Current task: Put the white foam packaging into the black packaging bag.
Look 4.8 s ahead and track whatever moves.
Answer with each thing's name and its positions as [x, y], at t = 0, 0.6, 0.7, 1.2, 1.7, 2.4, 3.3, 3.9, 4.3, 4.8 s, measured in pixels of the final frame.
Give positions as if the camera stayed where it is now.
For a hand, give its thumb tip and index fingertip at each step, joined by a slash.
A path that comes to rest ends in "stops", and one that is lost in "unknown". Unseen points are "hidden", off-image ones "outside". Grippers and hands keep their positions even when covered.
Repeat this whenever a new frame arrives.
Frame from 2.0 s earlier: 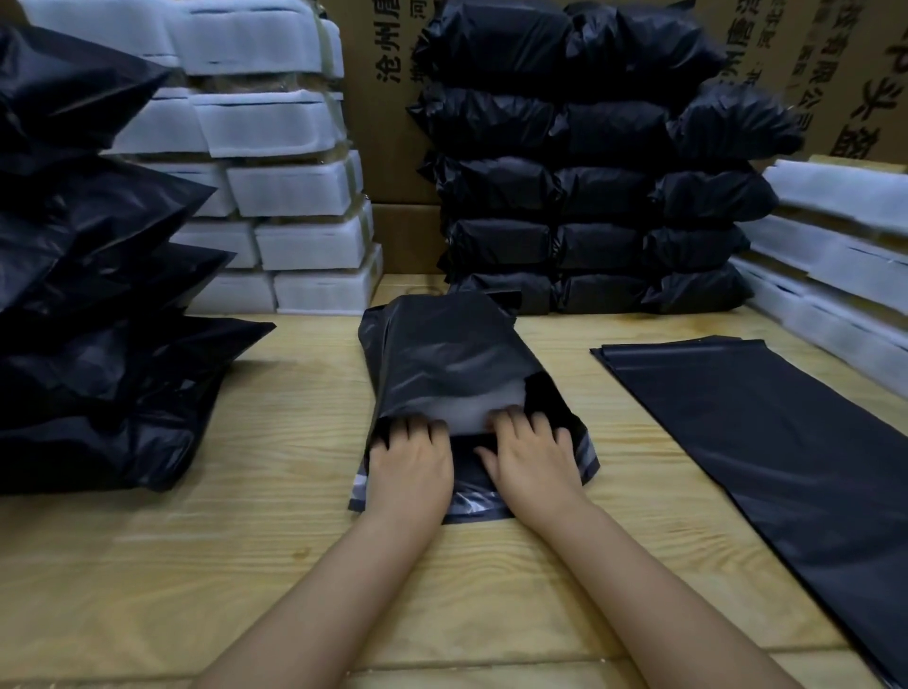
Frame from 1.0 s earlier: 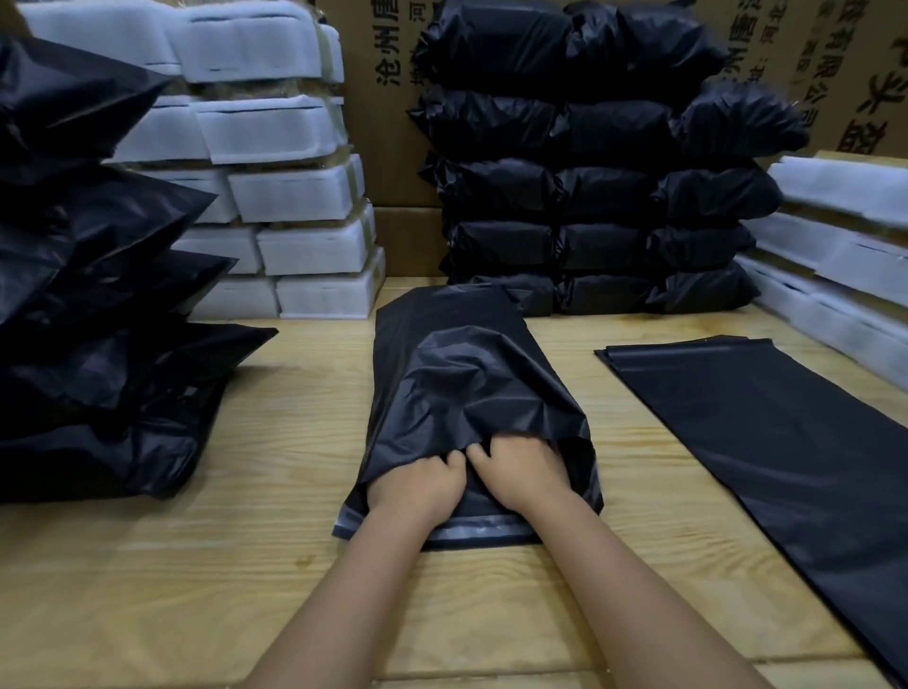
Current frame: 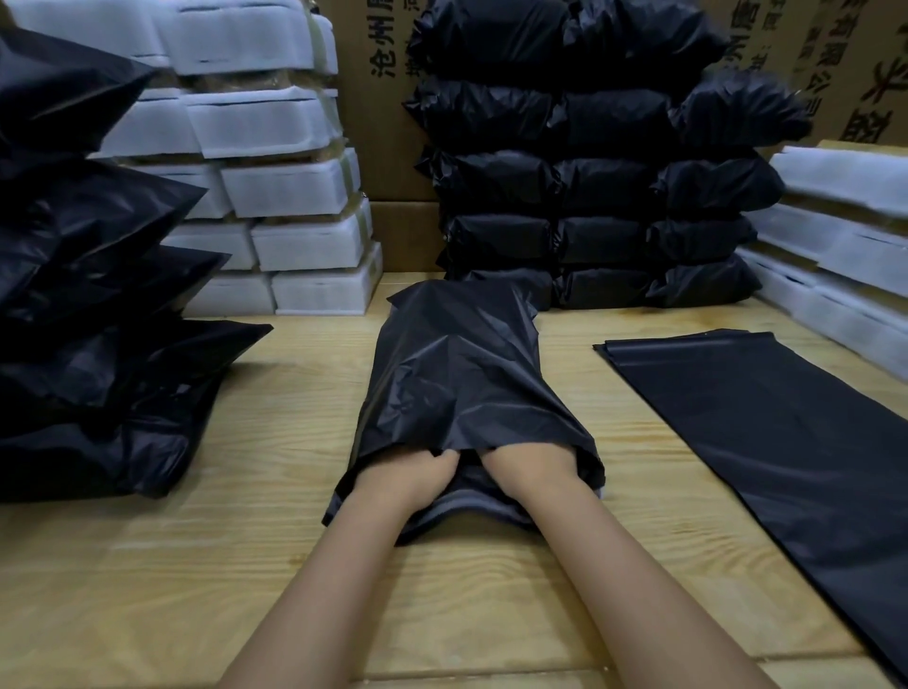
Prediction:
black plastic mailer bag: [465, 395] [471, 415] [470, 413] [467, 405] [470, 412] [469, 414] hidden hidden [479, 413] [468, 409]
translucent adhesive liner strip: [471, 504] [472, 537] [472, 537] [472, 537] [472, 537] [480, 537] hidden hidden [761, 616] [761, 616]
left hand: [454, 442]/[445, 469] [445, 355]/[438, 324] [466, 423]/[457, 362] [477, 442]/[453, 393] [376, 458]/[329, 415] [340, 508]/[361, 429] unknown
right hand: [475, 425]/[487, 411] [492, 344]/[502, 323] [460, 410]/[475, 343] [479, 434]/[485, 383] [428, 442]/[449, 411] [338, 527]/[340, 521] unknown

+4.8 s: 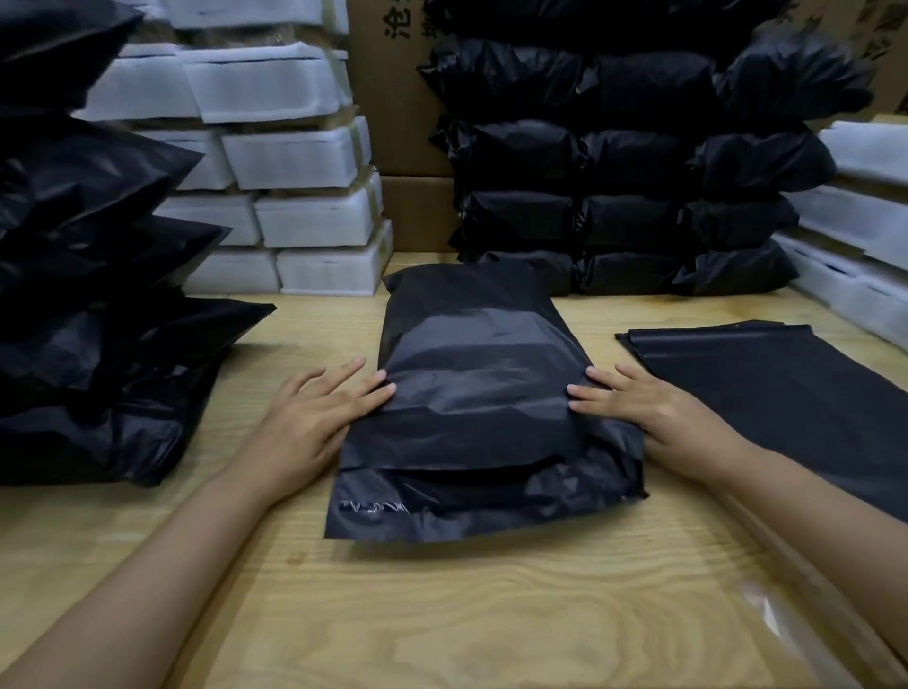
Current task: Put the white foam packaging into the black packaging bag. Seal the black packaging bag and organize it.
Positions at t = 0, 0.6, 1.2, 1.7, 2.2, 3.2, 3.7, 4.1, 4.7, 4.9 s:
black plastic mailer bag: [480, 398] [488, 351] [481, 374] [489, 369] [482, 369] [401, 331] [423, 305] [424, 297] [412, 284] [414, 277]
left hand: [362, 412]/[393, 379] [354, 345]/[367, 391] [361, 377]/[358, 406] [474, 344]/[463, 309] [468, 351]/[440, 316] [389, 340]/[342, 301] [411, 308]/[376, 276] [414, 297]/[378, 268] [397, 323]/[344, 297] [405, 341]/[374, 309]
right hand: [617, 421]/[568, 402] [614, 327]/[622, 377] [581, 357]/[583, 370] [474, 359]/[466, 321] [511, 346]/[544, 319] [415, 364]/[456, 304] [434, 332]/[481, 283] [433, 320]/[482, 274] [444, 308]/[469, 266] [433, 300]/[433, 255]

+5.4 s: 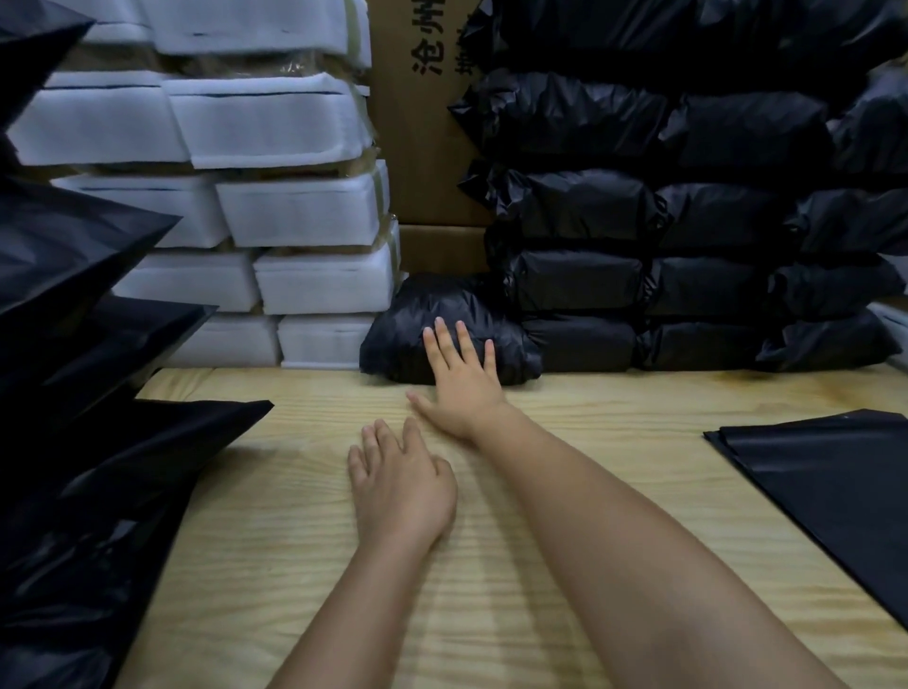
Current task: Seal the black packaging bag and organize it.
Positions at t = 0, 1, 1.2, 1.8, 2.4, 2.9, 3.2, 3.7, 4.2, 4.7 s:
black plastic mailer bag: [851, 501] [851, 501] [851, 501] [872, 530] [669, 586] [538, 538] [525, 509] [516, 490] [518, 481] [517, 482]
left hand: [426, 447]/[400, 403] [443, 481]/[432, 442] [451, 553]/[429, 491] [432, 576]/[427, 526] [415, 555]/[414, 523] [426, 597]/[448, 602] [479, 622]/[459, 549] outside/[516, 603] [522, 685]/[532, 659] [498, 619]/[495, 605]
right hand: [407, 388]/[430, 324] [583, 648]/[551, 566] [812, 599]/[775, 541] outside [586, 576]/[588, 567] [511, 484]/[507, 472] [488, 520]/[503, 450] [577, 593]/[566, 510] outside/[497, 682] [594, 591]/[578, 572]

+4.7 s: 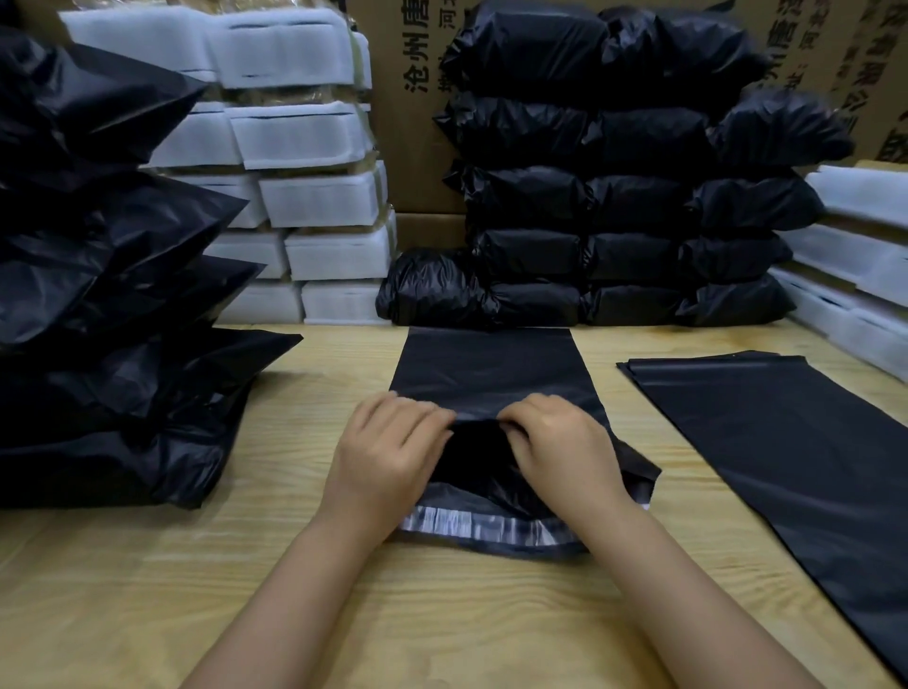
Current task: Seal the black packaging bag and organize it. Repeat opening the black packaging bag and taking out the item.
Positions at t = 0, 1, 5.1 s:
black plastic mailer bag: [497, 429] [508, 414] [532, 367]
white foam package with wooden frame: [285, 48] [285, 48] [527, 527]
left hand: [442, 421]/[443, 420] [438, 419]/[474, 335] [445, 368]/[440, 374]
right hand: [506, 422]/[499, 416] [532, 466]/[545, 386] [664, 567]/[671, 477]

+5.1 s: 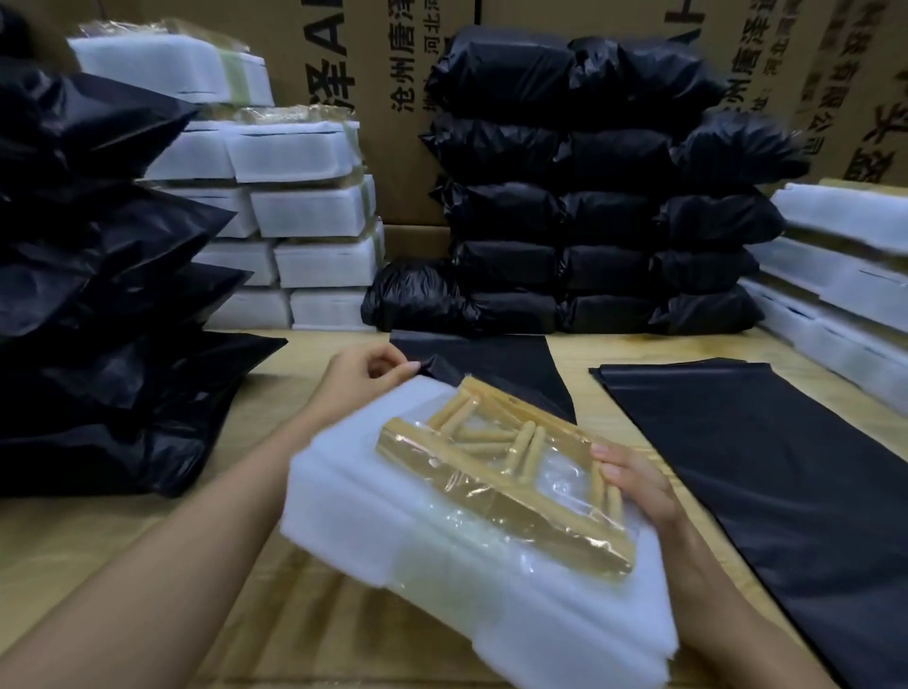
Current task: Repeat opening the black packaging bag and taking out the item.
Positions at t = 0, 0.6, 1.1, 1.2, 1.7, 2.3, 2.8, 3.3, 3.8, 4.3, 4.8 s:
black plastic mailer bag: [490, 367] [477, 363] [462, 368] [453, 364] [432, 367] [437, 369] [412, 373] [428, 364] [421, 363] [434, 360] [437, 364]
white foam package with wooden frame: [490, 519] [516, 500] [524, 494] [533, 481] [534, 465] [505, 455] [484, 398] [461, 446] [470, 440] [464, 438] [457, 433]
left hand: [417, 369]/[412, 375] [412, 373]/[407, 379] [416, 378]/[415, 382] [417, 379]/[418, 382] [414, 419]/[383, 393] [399, 439]/[367, 380] [472, 509]/[476, 508] [548, 571]/[514, 532] [504, 502]/[493, 501] [501, 497]/[488, 511] [499, 484]/[486, 496]
right hand: [592, 544]/[600, 463] [581, 555]/[612, 450] [587, 556]/[611, 447] [594, 554]/[616, 442] [577, 551]/[616, 431] [548, 555]/[549, 427] [514, 461]/[534, 349] [506, 516]/[490, 406] [485, 360]/[480, 354] [490, 358]/[501, 342] [519, 364]/[504, 341]

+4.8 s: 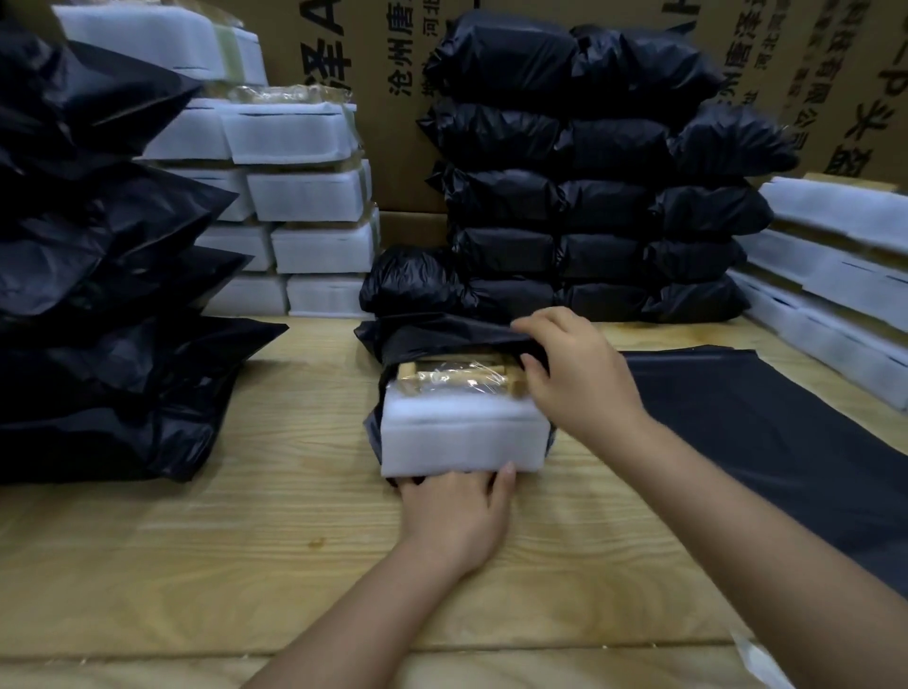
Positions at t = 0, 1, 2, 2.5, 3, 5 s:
black plastic mailer bag: [447, 348] [475, 379] [473, 413] [471, 422] [471, 419] [472, 414]
white foam package with wooden frame: [464, 416] [489, 401] hidden hidden hidden hidden
left hand: [508, 464]/[492, 477] [460, 427]/[456, 445] [451, 448]/[431, 426] [463, 379]/[460, 329] [451, 431]/[441, 379] [352, 492]/[381, 442]
right hand: [530, 347]/[515, 325] [489, 431]/[506, 427] [502, 460]/[508, 441] [467, 382]/[480, 315] [464, 439]/[475, 386] [348, 546]/[346, 546]

